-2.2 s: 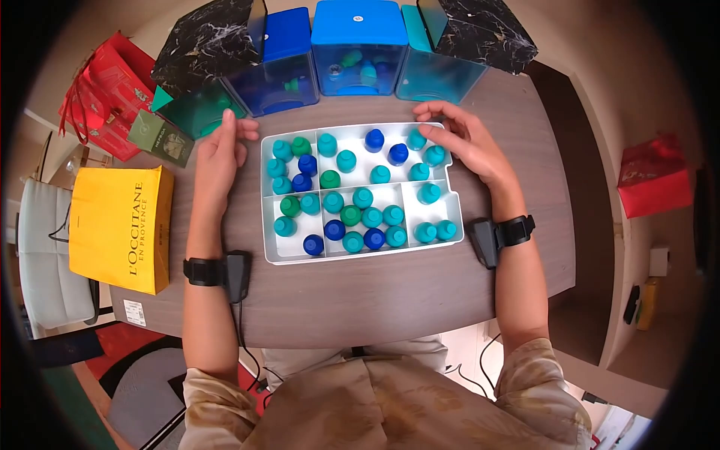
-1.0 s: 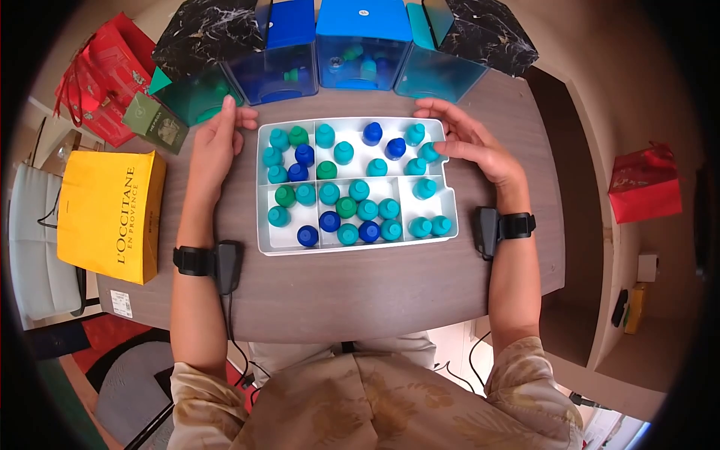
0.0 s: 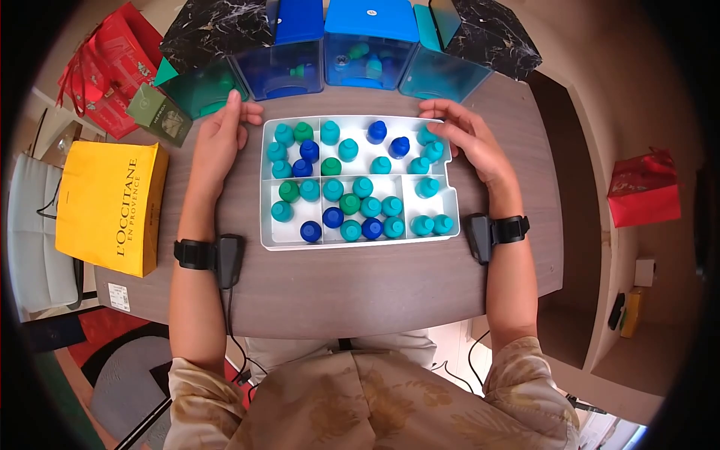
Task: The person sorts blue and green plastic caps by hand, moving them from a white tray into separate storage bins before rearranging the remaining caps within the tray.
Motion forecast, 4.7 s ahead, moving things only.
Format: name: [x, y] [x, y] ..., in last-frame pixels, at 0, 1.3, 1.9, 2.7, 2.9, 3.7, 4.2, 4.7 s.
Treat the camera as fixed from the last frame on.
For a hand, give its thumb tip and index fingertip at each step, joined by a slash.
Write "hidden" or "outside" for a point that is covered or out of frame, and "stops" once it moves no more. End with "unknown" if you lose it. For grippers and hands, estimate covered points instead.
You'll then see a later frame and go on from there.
teal plastic cap: [281, 210] [281, 210] [281, 210] [281, 210] [281, 210] [283, 210] [276, 230] [279, 231]
right hand: [429, 126]/[422, 109] [450, 94]/[425, 110] stops

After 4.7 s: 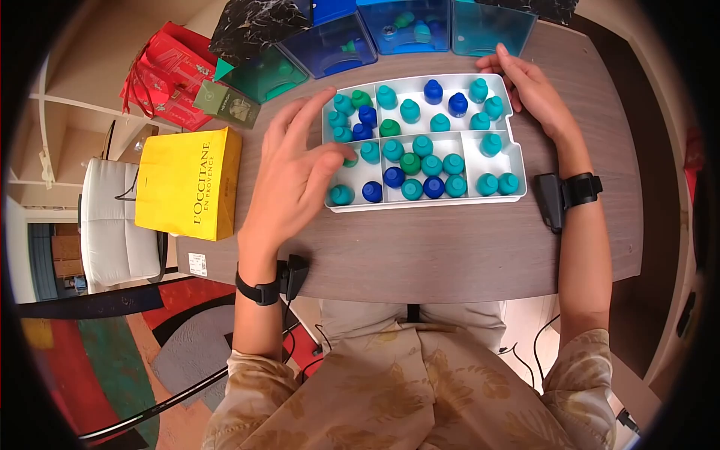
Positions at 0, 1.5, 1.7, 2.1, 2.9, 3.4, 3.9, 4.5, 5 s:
teal plastic cap: [453, 164] [453, 164] [453, 158] [450, 145] stops
left hand: [338, 151]/[344, 156] [445, 178]/[429, 166] [456, 175]/[446, 167] [448, 160]/[424, 151] [438, 180]/[427, 160] [385, 174]/[382, 148] [419, 165]/[409, 144] [434, 201]/[420, 160] [443, 205]/[426, 163]

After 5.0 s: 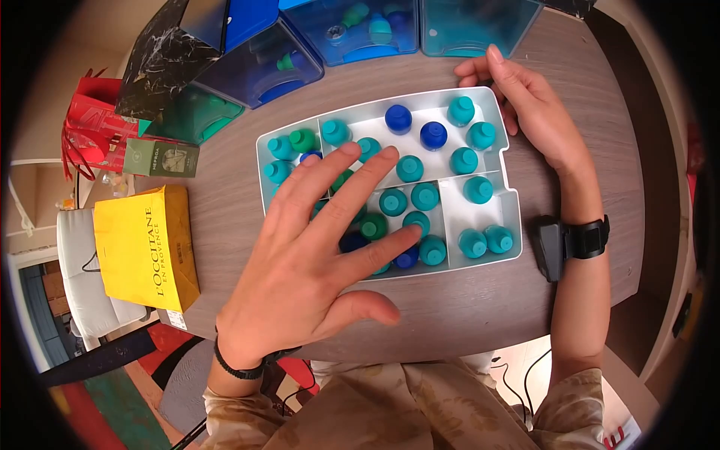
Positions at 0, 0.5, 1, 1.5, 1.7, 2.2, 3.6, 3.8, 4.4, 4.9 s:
left hand: [410, 331]/[393, 234] [353, 322]/[342, 235] [359, 327]/[350, 237] [330, 338]/[326, 262] unknown

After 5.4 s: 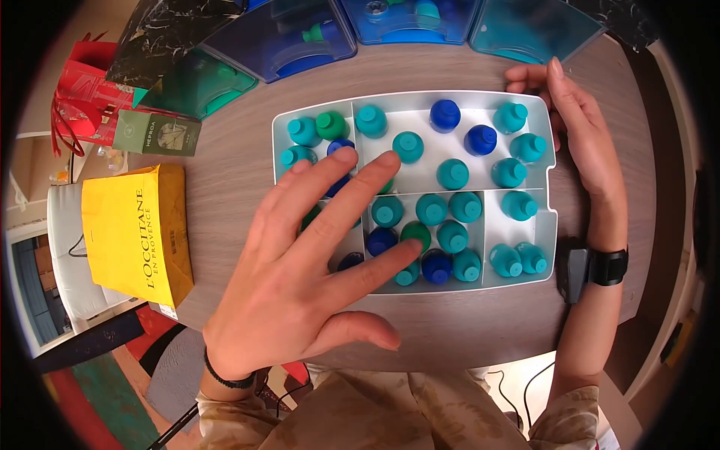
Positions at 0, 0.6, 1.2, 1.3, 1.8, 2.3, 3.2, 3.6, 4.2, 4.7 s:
left hand: [405, 354]/[388, 250] [386, 384]/[375, 289] [385, 384]/[374, 286] [386, 386]/[375, 286] [387, 384]/[374, 278] [421, 383]/[411, 286] [414, 391]/[397, 278] [158, 185]/[255, 118] [212, 99]/[268, 104] [207, 103]/[266, 110]

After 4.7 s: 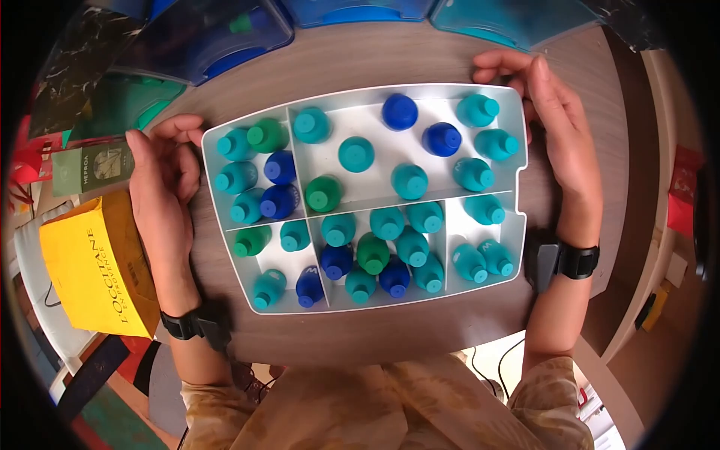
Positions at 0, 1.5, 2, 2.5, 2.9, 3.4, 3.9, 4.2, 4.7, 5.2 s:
teal plastic cap: [496, 258] [496, 258] [494, 264] [485, 239] [483, 257] [483, 257] [486, 233] [498, 221] [495, 208] [495, 208]
teal plastic cap: [484, 208] [458, 197] [458, 203] stops
teal plastic cap: [469, 263] [469, 263] [469, 263] [469, 263] [469, 263] [460, 250] [458, 243] stops
left hand: [130, 131]/[197, 118] [132, 135]/[204, 124] [130, 133]/[203, 124] [131, 136]/[203, 126] [129, 136]/[203, 124] [126, 135]/[202, 119] [130, 134]/[204, 125] [130, 133]/[203, 124] [127, 137]/[204, 128] [160, 141]/[210, 130]
right hand: [536, 57]/[480, 64] [476, 216]/[490, 66] [500, 282]/[518, 82] [497, 253]/[509, 73] [488, 282]/[509, 91] [469, 274]/[492, 96] [500, 256]/[518, 86] [511, 254]/[525, 83] [533, 120]/[517, 50] [537, 61]/[504, 52]

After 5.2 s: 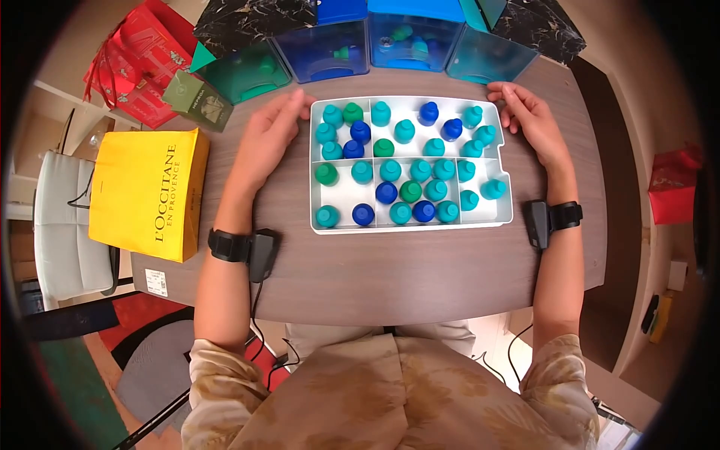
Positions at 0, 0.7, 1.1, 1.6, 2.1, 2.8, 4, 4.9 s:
teal plastic cap: [325, 133] [325, 133] [328, 132] [317, 124] [347, 191] stops
left hand: [295, 90]/[316, 104] [316, 124]/[316, 116] [325, 133]/[324, 120] [313, 135]/[310, 115] [339, 209]/[347, 182] [320, 151]/[326, 142] [301, 117]/[327, 108] [334, 138]/[355, 127]

